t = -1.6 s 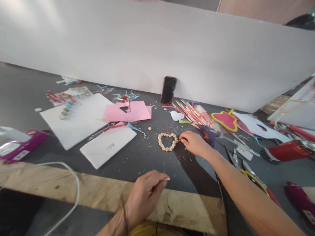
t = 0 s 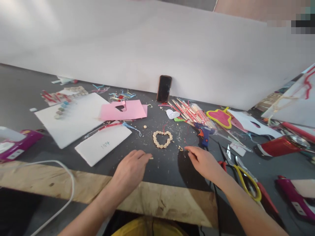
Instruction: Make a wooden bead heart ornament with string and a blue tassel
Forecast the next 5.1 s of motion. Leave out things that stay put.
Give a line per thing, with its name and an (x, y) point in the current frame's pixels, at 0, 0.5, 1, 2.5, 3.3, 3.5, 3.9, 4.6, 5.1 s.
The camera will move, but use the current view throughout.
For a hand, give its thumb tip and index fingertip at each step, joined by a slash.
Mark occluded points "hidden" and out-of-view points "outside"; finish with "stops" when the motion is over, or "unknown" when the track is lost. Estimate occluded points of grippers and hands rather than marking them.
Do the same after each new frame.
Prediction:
short wooden stick: (151, 158) (142, 143) (134, 144) stops
blue hot glue gun: (204, 132) (204, 132) (204, 132) (204, 132) (204, 132) (206, 132) (220, 131) (200, 180) (197, 182)
small wooden bead: hidden hidden (177, 174) hidden hidden hidden hidden (160, 165) (166, 162)
left hand: (145, 159)/(152, 157) (137, 144)/(143, 142) (174, 177)/(179, 181) (159, 182)/(161, 183) (155, 180)/(159, 182) (156, 178)/(159, 181) (155, 179)/(160, 182) (161, 164)/(160, 161) (167, 162)/(167, 160)
right hand: (191, 153)/(184, 151) (193, 153)/(188, 151) (187, 176)/(180, 176) (254, 194)/(252, 191) (209, 143)/(213, 147) (203, 137)/(208, 144) (219, 138)/(216, 141) (217, 181)/(195, 164) (207, 177)/(188, 161)

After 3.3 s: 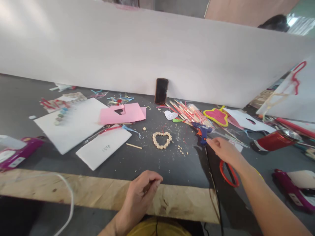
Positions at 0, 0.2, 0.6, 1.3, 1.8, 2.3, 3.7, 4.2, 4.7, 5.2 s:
blue hot glue gun: (202, 131) (204, 131) (217, 129) (200, 178) (197, 179) (196, 180) (195, 180) (196, 178) (206, 146) (197, 144)
small wooden bead: hidden hidden hidden (161, 165) (167, 162) (167, 161) (166, 162) (166, 162) (162, 165) (161, 170)
left hand: (156, 180)/(161, 181) (157, 178)/(160, 180) (156, 178)/(161, 181) (161, 163)/(160, 161) (167, 161)/(167, 160) (167, 160)/(167, 160) (168, 161)/(167, 161) (167, 160)/(166, 161) (162, 165)/(161, 166) (162, 169)/(161, 170)
right hand: (208, 141)/(211, 145) (201, 136)/(206, 142) (216, 136)/(214, 139) (215, 176)/(194, 162) (206, 174)/(188, 160) (197, 177)/(189, 161) (195, 178)/(187, 162) (205, 173)/(187, 161) (207, 141)/(206, 147) (210, 155)/(209, 153)

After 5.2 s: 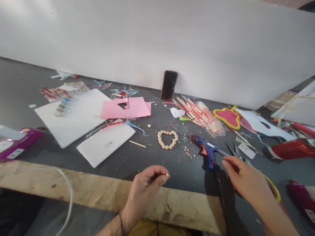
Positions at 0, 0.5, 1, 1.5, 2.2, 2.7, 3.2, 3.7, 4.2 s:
small wooden bead: (167, 174) (165, 176) (167, 173) (175, 178) (176, 181) (170, 175) (168, 178) (167, 176) (166, 176)
small wooden bead: hidden (178, 141) (175, 170) (177, 179) (177, 180) (170, 177) (168, 180) (167, 178) (166, 178)
left hand: (168, 175)/(167, 175) (163, 176)/(165, 177) (165, 173)/(166, 173) (170, 177)/(175, 181) (171, 179)/(177, 184) (165, 175)/(169, 177) (163, 176)/(167, 179) stops
right hand: (220, 161)/(219, 158) (181, 140)/(179, 142) (177, 170)/(175, 172) (179, 180)/(175, 184) (177, 181)/(175, 187) (182, 176)/(183, 171) (197, 157)/(196, 157) (195, 150)/(192, 147) (243, 149)/(242, 148)

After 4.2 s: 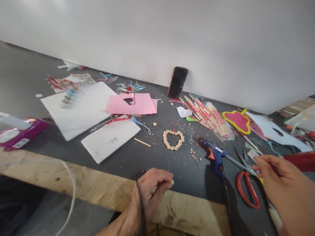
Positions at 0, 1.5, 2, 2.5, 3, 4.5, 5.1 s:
small wooden bead: (172, 181) (173, 180) (177, 187) (174, 193) hidden (173, 180) (174, 179)
small wooden bead: (173, 183) (173, 182) (178, 188) (174, 196) hidden (173, 182) (175, 181)
left hand: (168, 179)/(172, 183) (169, 179)/(172, 182) (172, 186)/(177, 190) (171, 195)/(172, 192) unknown
right hand: (257, 159)/(255, 157) (216, 159)/(218, 178) (186, 197)/(182, 178) (197, 207)/(194, 215) (261, 214)/outside (207, 154)/(203, 153) (200, 173)/(198, 173)

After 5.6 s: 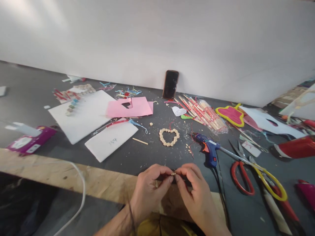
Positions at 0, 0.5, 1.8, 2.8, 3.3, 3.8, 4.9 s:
blue hot glue gun: (209, 146) (209, 146) (222, 148) hidden hidden hidden (210, 147)
small wooden bead: (173, 174) (172, 174) (173, 178) (167, 166) (167, 166) (165, 165) (173, 171)
small wooden bead: (173, 174) (172, 176) (174, 180) (168, 166) (168, 167) (166, 166) (174, 172)
small wooden bead: (175, 174) (185, 167) (185, 168) (185, 168) (185, 168) (185, 168) (182, 167)
left hand: (168, 175)/(173, 176) (169, 174)/(172, 175) (175, 183)/(171, 175) (165, 168)/(166, 166) (165, 168)/(166, 166) (164, 167)/(164, 166) (169, 170)/(173, 173)
right hand: (179, 176)/(176, 176) (190, 168)/(188, 169) (219, 161)/(216, 156) unknown

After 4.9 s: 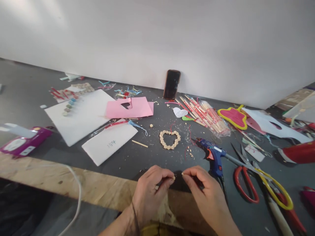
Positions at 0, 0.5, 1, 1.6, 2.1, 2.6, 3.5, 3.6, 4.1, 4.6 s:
small wooden bead: (174, 177) (176, 181) (176, 181) (169, 180) (167, 181) (164, 177) (177, 173) (178, 173) (181, 174) (182, 173)
small wooden bead: (174, 178) (176, 182) (177, 182) (169, 181) (168, 183) (165, 179) (178, 174) (179, 174) (182, 175) (184, 174)
small wooden bead: (183, 173) (178, 182) (177, 182) (170, 179) (168, 181) (166, 177) (178, 173) (180, 172) (182, 174) (184, 172)
blue tassel with string loop: (136, 125) (136, 125) (136, 125) (136, 125) (136, 125) (140, 125) (188, 178) (186, 180) (187, 178) (190, 175)
left hand: (169, 177)/(173, 179) (170, 181)/(175, 184) (170, 182)/(174, 184) (164, 180)/(167, 180) (163, 181)/(167, 182) (160, 178)/(163, 175) (175, 176)/(176, 174) (177, 176)/(177, 174) (180, 177)/(182, 176) (183, 175)/(180, 173)
right hand: (185, 174)/(183, 178) (181, 181)/(178, 187) (185, 184)/(182, 180) (214, 159)/(210, 158) (167, 131)/(159, 130) (142, 121)/(140, 122) (191, 180)/(187, 176) (190, 181)/(186, 182) (190, 180)/(189, 181) (192, 180)/(191, 173)

